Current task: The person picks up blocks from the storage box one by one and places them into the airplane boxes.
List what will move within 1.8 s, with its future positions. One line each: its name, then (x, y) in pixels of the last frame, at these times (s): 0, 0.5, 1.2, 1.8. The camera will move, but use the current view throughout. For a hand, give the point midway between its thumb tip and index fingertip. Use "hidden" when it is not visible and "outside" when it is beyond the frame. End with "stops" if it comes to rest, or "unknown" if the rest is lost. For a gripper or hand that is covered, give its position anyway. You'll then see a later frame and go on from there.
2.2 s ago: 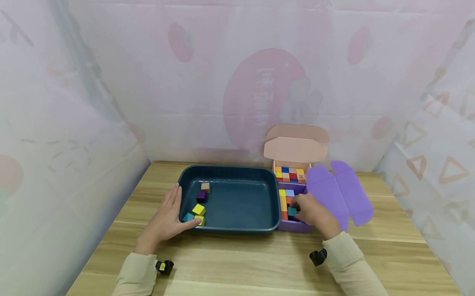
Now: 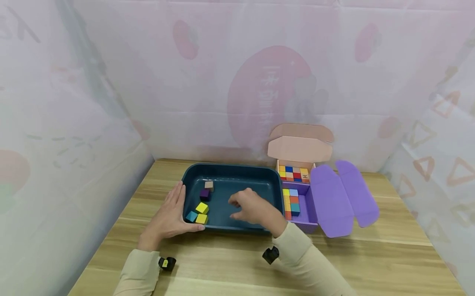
yellow block: (202, 219) (202, 219) (201, 218) (213, 213)

